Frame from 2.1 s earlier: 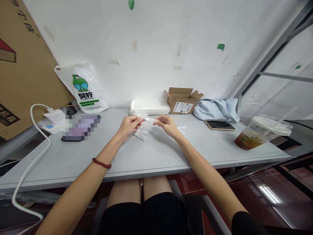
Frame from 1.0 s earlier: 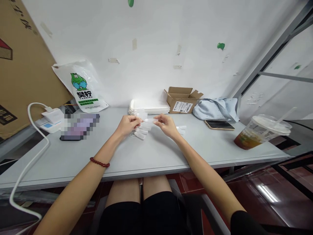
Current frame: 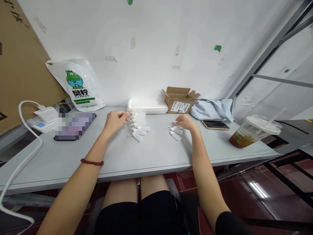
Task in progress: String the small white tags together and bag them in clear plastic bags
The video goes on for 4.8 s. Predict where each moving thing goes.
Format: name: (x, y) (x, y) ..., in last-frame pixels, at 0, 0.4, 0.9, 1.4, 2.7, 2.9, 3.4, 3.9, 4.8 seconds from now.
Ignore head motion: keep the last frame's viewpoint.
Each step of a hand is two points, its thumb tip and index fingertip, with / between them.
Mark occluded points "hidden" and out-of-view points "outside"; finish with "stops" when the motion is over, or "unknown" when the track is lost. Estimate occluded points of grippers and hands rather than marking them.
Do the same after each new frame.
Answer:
small white tag with ring: (178, 127) (179, 127) (175, 120) (153, 121) (151, 124) (151, 123) (151, 122) (150, 125) (151, 122)
left hand: (129, 114)/(129, 120) (133, 117)/(132, 123) (136, 118)/(134, 124) (144, 119)/(144, 120) (145, 123)/(142, 120) stops
right hand: (176, 123)/(176, 122) (177, 126)/(177, 125) (174, 123)/(174, 122) (154, 124)/(151, 120) (151, 126)/(149, 123) (152, 125)/(149, 122) (152, 124)/(150, 121) (151, 127)/(149, 124) (152, 124)/(149, 121)

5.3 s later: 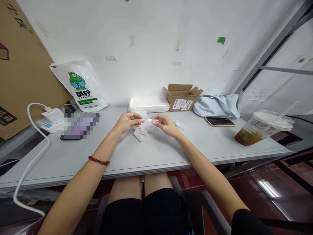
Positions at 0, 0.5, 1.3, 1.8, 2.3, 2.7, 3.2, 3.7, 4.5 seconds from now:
small white tag with ring: (180, 126) (180, 126) (180, 126) (180, 126) (180, 126) (180, 126) (173, 116) (149, 118) (150, 119)
left hand: (145, 121)/(142, 119) (146, 122)/(142, 119) (146, 118)/(145, 121) (147, 122)/(146, 125) (136, 116)/(135, 118) (133, 119)/(132, 123) (134, 116)/(133, 119) (144, 119)/(144, 119) (144, 118)/(144, 123)
right hand: (152, 122)/(150, 120) (152, 124)/(149, 121) (153, 121)/(150, 118) (152, 124)/(150, 121) (165, 117)/(165, 110) (175, 123)/(176, 118) (172, 119)/(170, 118) (155, 119)/(153, 120) (154, 117)/(152, 120)

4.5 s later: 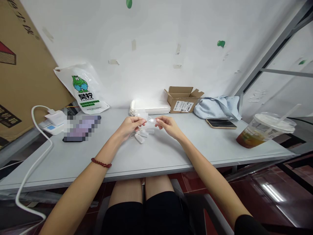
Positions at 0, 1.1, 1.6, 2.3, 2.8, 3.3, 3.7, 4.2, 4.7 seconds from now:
small white tag with ring: (178, 136) (178, 136) (178, 136) (178, 136) (178, 136) (178, 136) (178, 136) (178, 136) (175, 129)
left hand: (146, 120)/(145, 125) (146, 119)/(144, 124) (146, 120)/(145, 124) (148, 121)/(146, 126) (148, 122)/(147, 127) (148, 121)/(145, 124) (137, 115)/(135, 117) (132, 116)/(133, 112) (131, 117)/(132, 112)
right hand: (156, 119)/(154, 122) (155, 120)/(154, 123) (156, 119)/(155, 124) (155, 120)/(156, 127) (155, 120)/(154, 126) (155, 119)/(154, 124) (159, 120)/(159, 123) (174, 126)/(175, 127) (174, 132)/(175, 131)

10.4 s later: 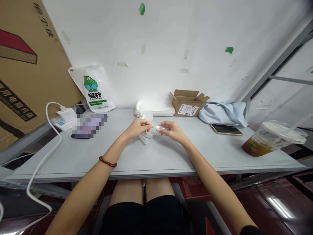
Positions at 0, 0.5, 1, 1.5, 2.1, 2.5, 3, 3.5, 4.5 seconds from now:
white padded plastic bag: (155, 106) (155, 106) (155, 106) (152, 106) (152, 109) (161, 119) (168, 121) (177, 120) (177, 120)
left hand: (154, 126)/(152, 129) (139, 116)/(138, 118) (137, 120)/(140, 118) (134, 116)/(137, 116) (133, 107)/(135, 113) (142, 118)/(140, 119) (148, 119)/(147, 123) (136, 117)/(138, 113) (136, 115)/(139, 115)
right hand: (157, 130)/(158, 129) (163, 126)/(161, 127) (164, 118)/(161, 117) (161, 110)/(161, 110) (160, 117)/(160, 122) (152, 128)/(155, 117) (156, 127)/(160, 112) (166, 118)/(168, 111) (165, 119)/(168, 112)

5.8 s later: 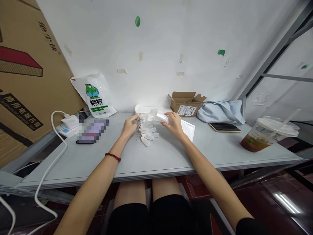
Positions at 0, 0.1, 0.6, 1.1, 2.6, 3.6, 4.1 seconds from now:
left hand: (136, 123)/(141, 117) (136, 122)/(140, 116) (136, 118)/(140, 111) (142, 119)/(142, 107) (146, 121)/(148, 118) (141, 119)/(140, 119) (133, 126)/(129, 126)

